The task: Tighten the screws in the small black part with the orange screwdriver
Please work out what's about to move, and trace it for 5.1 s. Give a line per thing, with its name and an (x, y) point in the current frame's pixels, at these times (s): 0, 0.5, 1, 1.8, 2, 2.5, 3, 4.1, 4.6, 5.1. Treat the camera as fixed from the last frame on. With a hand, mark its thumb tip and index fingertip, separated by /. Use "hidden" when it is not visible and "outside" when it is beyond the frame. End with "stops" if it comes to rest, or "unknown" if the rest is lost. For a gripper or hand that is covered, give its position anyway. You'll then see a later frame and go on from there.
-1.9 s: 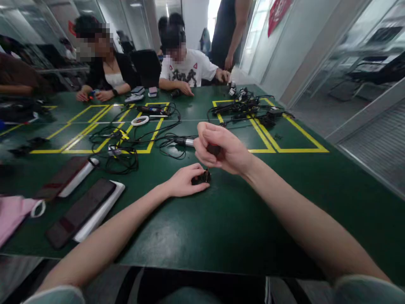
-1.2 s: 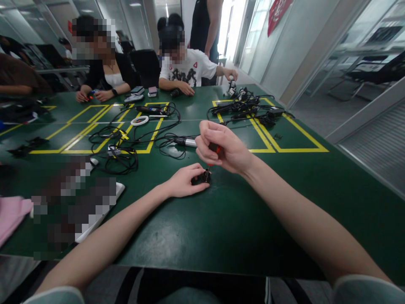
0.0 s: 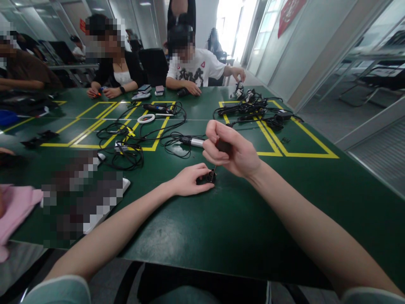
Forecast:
left hand: (214, 187)/(213, 181) (214, 187)/(213, 179) (214, 186)/(212, 180) (214, 187)/(213, 182) (214, 187)/(213, 181) (214, 187)/(213, 182) (213, 187)/(213, 180) (213, 186)/(213, 180) (210, 189)/(215, 171) (189, 165)/(198, 162)
right hand: (213, 125)/(219, 144) (214, 117)/(218, 150) (216, 118)/(230, 152) (221, 115)/(221, 142) (221, 112)/(222, 146) (221, 113)/(221, 147) (218, 118)/(216, 143) (214, 122)/(216, 141) (215, 120)/(215, 143) (215, 119)/(214, 144)

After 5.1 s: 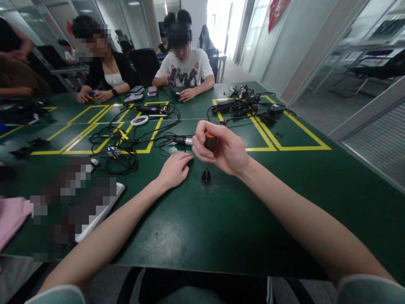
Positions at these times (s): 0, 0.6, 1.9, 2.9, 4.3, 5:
left hand: (185, 166)/(194, 162) (188, 169)/(194, 173) (207, 189)/(201, 168) (207, 186)/(199, 178) stops

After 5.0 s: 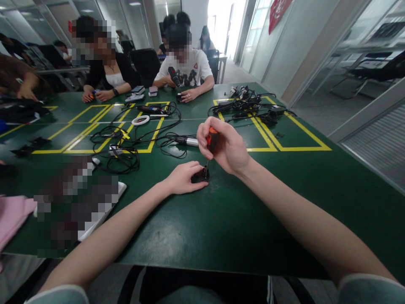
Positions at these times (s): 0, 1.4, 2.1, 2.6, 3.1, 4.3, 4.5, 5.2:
right hand: (207, 114)/(209, 136) (206, 111)/(205, 141) (204, 120)/(207, 136) (206, 122)/(207, 138) (205, 121)/(208, 134) (205, 125)/(209, 144) (203, 125)/(208, 144) (205, 121)/(208, 141)

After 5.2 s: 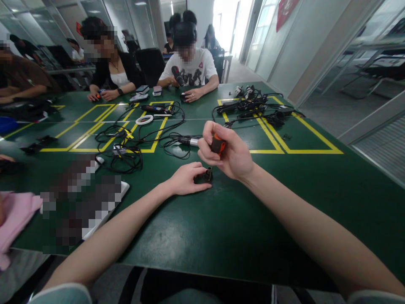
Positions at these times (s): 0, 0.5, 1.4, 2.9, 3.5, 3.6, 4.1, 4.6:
right hand: (210, 122)/(213, 143) (223, 111)/(211, 148) (213, 114)/(211, 147) (206, 117)/(214, 153) (207, 118)/(213, 148) (209, 117)/(215, 150) (211, 121)/(214, 145) (208, 122)/(210, 141)

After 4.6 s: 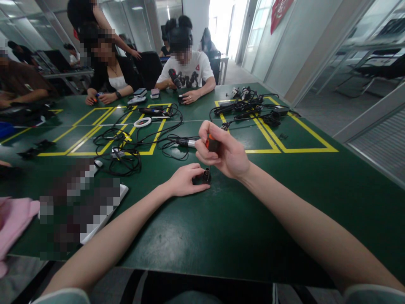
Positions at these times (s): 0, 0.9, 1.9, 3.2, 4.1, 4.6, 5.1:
right hand: (204, 124)/(207, 142) (207, 115)/(207, 147) (214, 112)/(210, 150) (206, 117)/(205, 141) (204, 126)/(202, 147) (211, 114)/(204, 154) (210, 123)/(206, 149)

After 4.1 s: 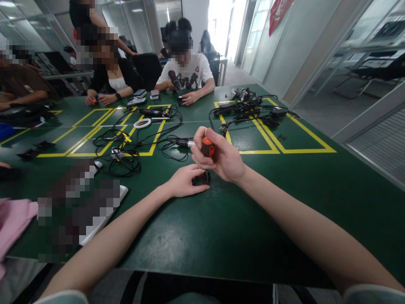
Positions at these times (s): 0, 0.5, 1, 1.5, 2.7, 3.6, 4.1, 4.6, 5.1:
right hand: (204, 127)/(201, 148) (210, 115)/(204, 154) (209, 125)/(205, 150) (207, 121)/(206, 148) (210, 123)/(207, 143) (209, 118)/(206, 149) (208, 125)/(207, 142) (214, 116)/(206, 145) (208, 120)/(204, 145)

